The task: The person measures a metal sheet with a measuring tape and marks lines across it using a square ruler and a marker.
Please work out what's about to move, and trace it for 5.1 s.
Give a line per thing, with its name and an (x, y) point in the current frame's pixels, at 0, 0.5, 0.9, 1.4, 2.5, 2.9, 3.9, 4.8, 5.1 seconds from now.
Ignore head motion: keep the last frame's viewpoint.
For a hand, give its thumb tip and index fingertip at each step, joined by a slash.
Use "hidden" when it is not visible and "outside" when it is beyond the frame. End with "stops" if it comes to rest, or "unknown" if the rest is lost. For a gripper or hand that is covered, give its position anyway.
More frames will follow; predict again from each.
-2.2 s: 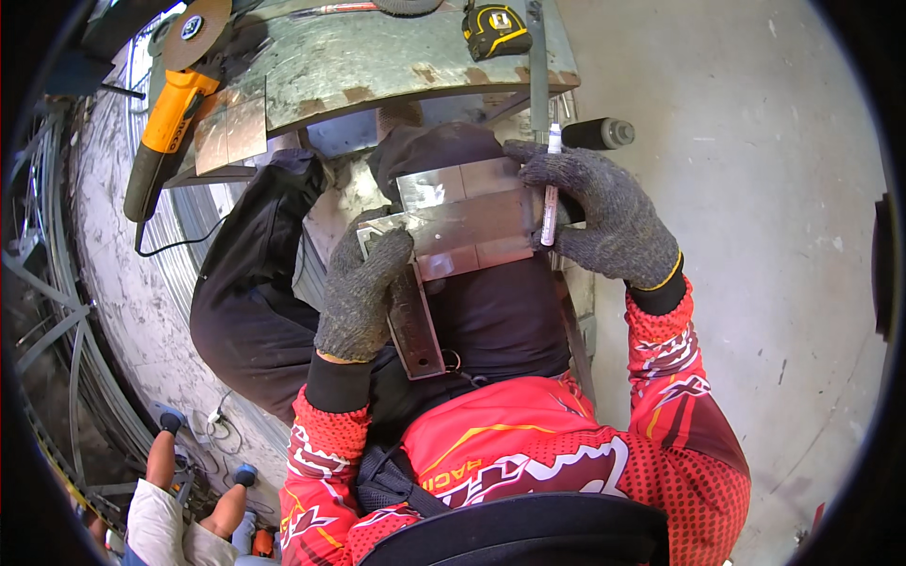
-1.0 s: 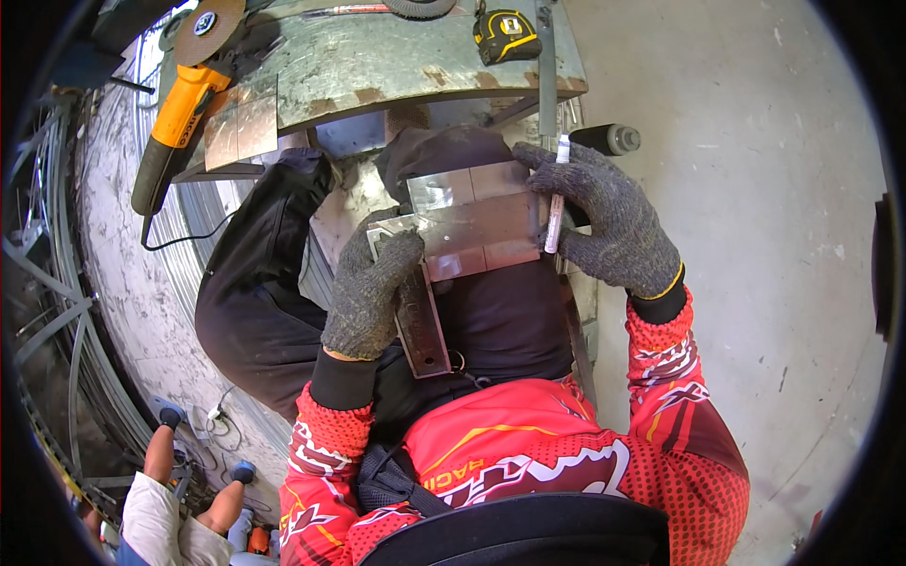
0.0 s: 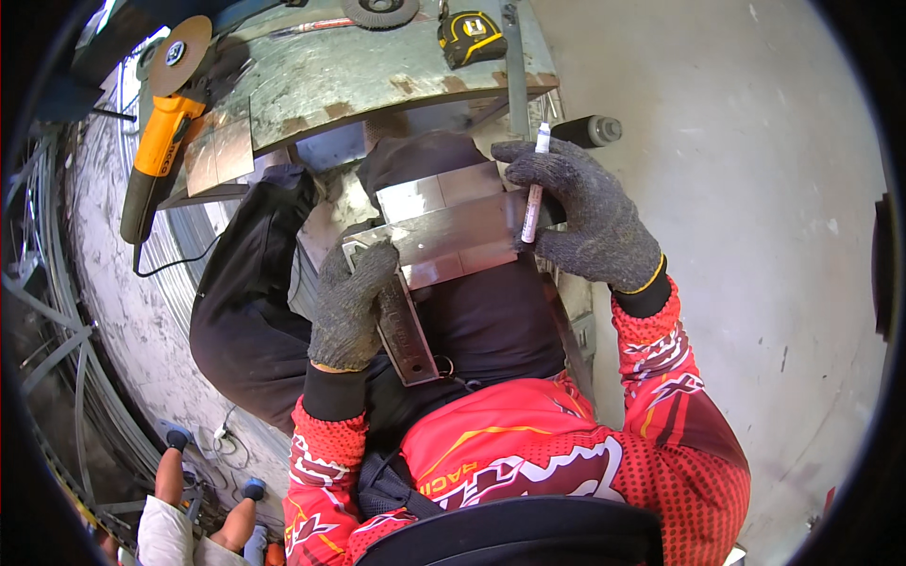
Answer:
left hand: (384, 245)/(384, 220) (386, 248)/(385, 223) (389, 250)/(380, 216) (388, 252)/(380, 220) (389, 249)/(390, 227) (392, 252)/(382, 226) (393, 252)/(387, 223) (399, 249)/(400, 233) (397, 250)/(397, 231)

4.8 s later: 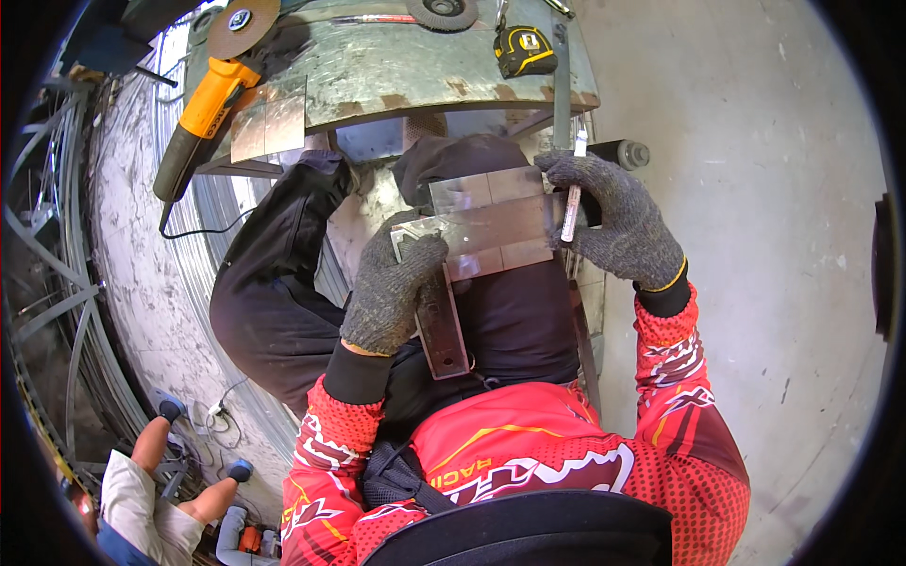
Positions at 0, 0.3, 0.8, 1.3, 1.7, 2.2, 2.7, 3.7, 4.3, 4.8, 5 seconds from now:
white marker pen: (575, 188) (574, 189) (577, 188) (572, 187) (575, 188) (574, 188) (640, 170) (494, 182) (504, 175) (542, 165) (560, 163)
right hand: (561, 231)/(552, 170) (566, 226)/(553, 169) (563, 228)/(550, 169) (556, 234)/(551, 174) (562, 230)/(551, 168) (570, 225)/(551, 169) (611, 182)/(595, 140) (472, 215)/(456, 185) (478, 207)/(465, 177) (517, 195)/(506, 171) (537, 189)/(524, 169)

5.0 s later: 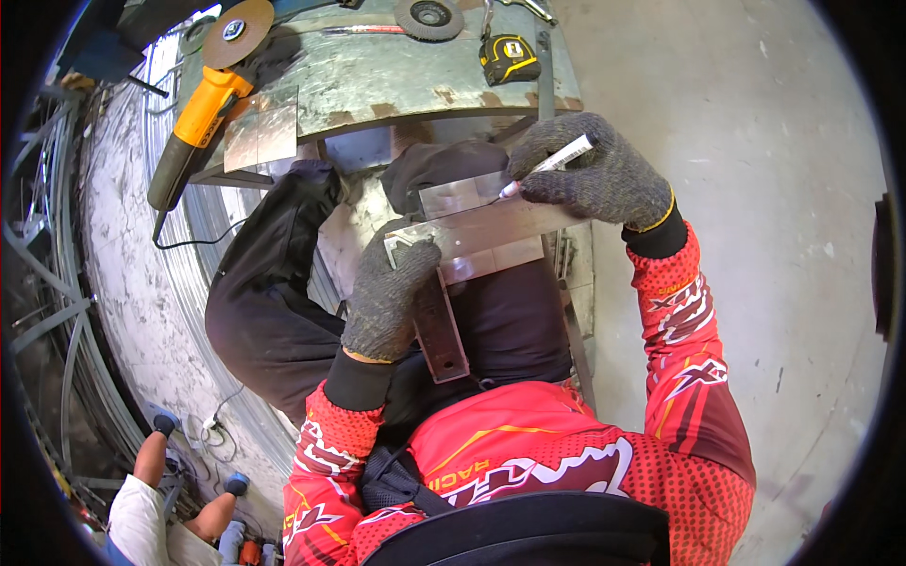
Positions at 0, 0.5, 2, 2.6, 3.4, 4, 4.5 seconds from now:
small rectangular metal sheet: (481, 226) (480, 225) (508, 176) (434, 224) (412, 220) (434, 221) (418, 216)
steel L-shaped square ruler: (446, 248) (448, 247) (457, 302) (435, 334) stops
white marker pen: (546, 166) (578, 161) (586, 145) (518, 193) (477, 177) (494, 182) (488, 177)
left hand: (429, 243)/(428, 228) (429, 245)/(425, 229) (432, 302)/(443, 278) (329, 321)/(318, 302) (321, 306)/(316, 278) (328, 330)/(330, 304) (321, 300)/(316, 277)
right hand: (525, 192)/(511, 173) (555, 182)/(545, 166) (564, 144)/(557, 132) (502, 180)/(505, 170) (471, 174)/(468, 160) (483, 177)/(486, 163) (475, 177)/(475, 159)

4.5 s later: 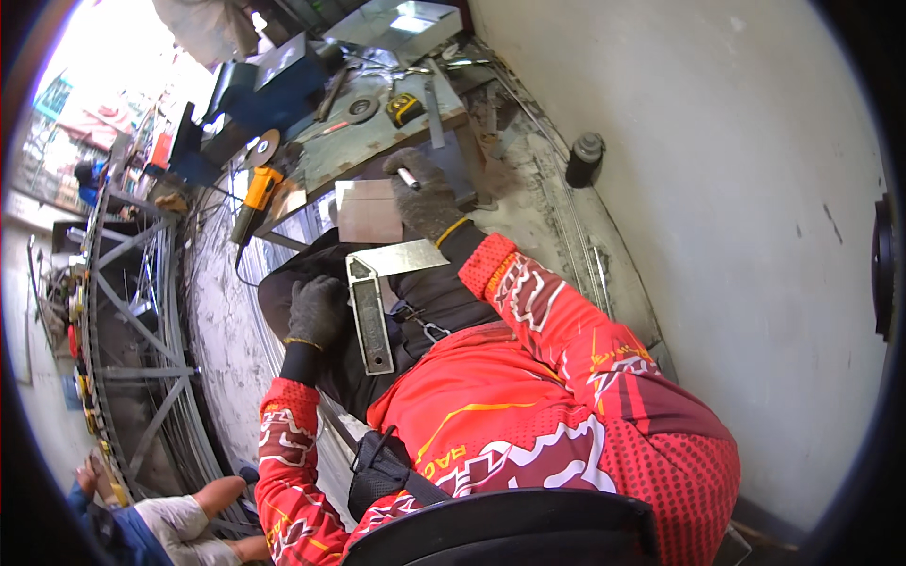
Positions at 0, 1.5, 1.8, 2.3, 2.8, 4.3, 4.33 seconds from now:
small rectangular metal sheet: (368, 211) (394, 202) stops
white marker pen: (406, 177) (440, 165) (438, 165) (436, 165) (434, 167) (442, 164) (441, 164)
left hand: (342, 301)/(342, 289) (366, 301)/(366, 293) (371, 299)/(365, 288) (380, 315)/(377, 309) (378, 293)/(373, 286) (364, 300)/(363, 286) (365, 305)/(364, 291)
right hand: (398, 179)/(390, 167) (424, 166)/(417, 159) stops

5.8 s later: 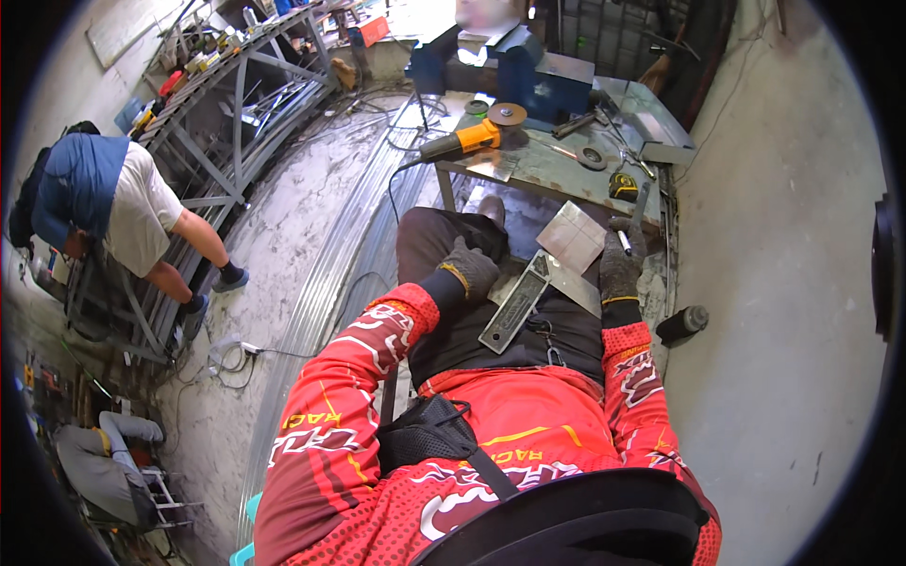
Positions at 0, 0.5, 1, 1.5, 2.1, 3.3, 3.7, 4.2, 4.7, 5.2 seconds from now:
small rectangular metal sheet: (572, 238) (573, 239) (573, 237) (571, 237) (573, 239) (568, 237) (569, 236) (573, 235) (576, 245) (581, 260)
steel L-shaped square ruler: (541, 277) (541, 277) (541, 277) (541, 277) (541, 277) (541, 277) (541, 277) (541, 277) (543, 282) (550, 313)
white marker pen: (624, 242) (625, 242) (624, 240) (623, 240) (623, 242) (614, 239) (618, 241) (625, 240) (634, 254) (634, 262)
left hand: (482, 290)/(480, 279) (477, 290)/(475, 280) (474, 284)/(474, 277) (481, 281)/(482, 273) (480, 283)/(480, 277) (459, 277)/(463, 269) (466, 284)/(465, 275) (519, 264)/(514, 254) (546, 278)/(543, 273) (541, 292)/(552, 292)
right hand: (611, 230)/(612, 224) (612, 232)/(613, 225) (612, 230)/(613, 224) (611, 230)/(611, 224) (613, 229)/(613, 223) (604, 231)/(607, 223) (606, 231)/(609, 222) (612, 228)/(614, 221) (616, 243)/(620, 237) (621, 261)/(625, 251)

